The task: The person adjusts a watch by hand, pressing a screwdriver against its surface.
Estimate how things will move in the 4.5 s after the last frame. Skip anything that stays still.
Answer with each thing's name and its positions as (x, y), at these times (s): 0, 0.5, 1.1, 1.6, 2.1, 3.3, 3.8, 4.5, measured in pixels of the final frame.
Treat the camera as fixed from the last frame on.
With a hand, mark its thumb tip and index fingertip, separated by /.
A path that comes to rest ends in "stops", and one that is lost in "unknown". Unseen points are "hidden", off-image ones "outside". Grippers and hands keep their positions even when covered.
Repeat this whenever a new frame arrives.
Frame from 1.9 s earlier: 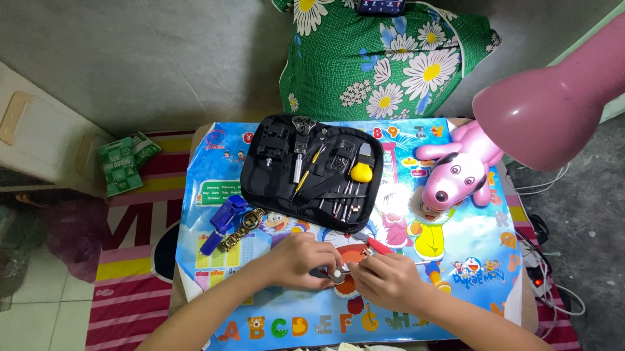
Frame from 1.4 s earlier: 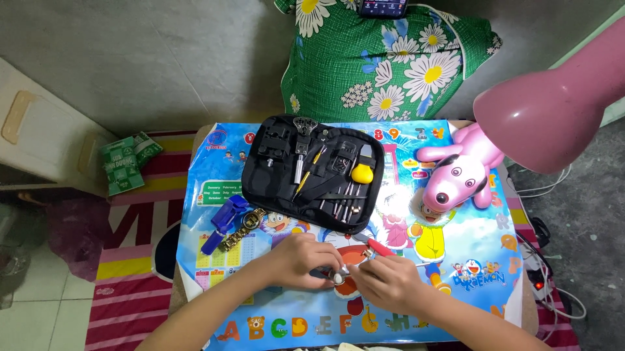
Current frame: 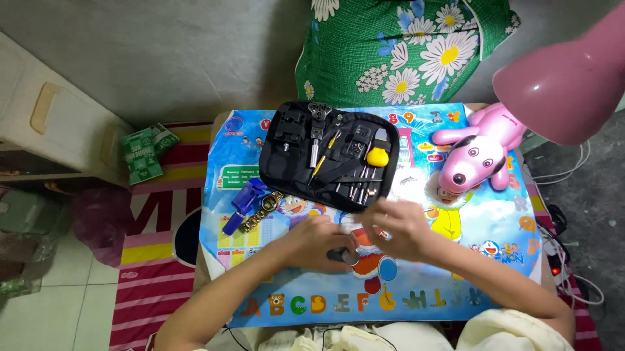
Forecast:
thin metal precision screwdriver: (381, 233) (363, 250) stops
left hand: (351, 267)/(347, 252) (344, 262)/(347, 247) (340, 260)/(348, 239) (342, 258)/(348, 239) (343, 260)/(347, 241) stops
right hand: (369, 219)/(362, 223) (370, 247)/(360, 245) (369, 245)/(362, 243) (370, 246)/(362, 245) (371, 248)/(359, 243) stops

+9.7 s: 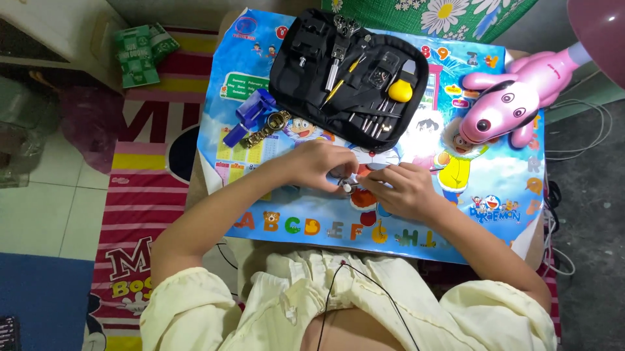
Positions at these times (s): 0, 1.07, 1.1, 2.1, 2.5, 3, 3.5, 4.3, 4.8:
left hand: (346, 194)/(349, 173) (347, 194)/(350, 176) (348, 194)/(350, 176) (349, 196)/(351, 178) (347, 193)/(350, 175) (347, 196)/(350, 177) (345, 195)/(349, 177) (345, 194)/(337, 178) (343, 194)/(342, 178)

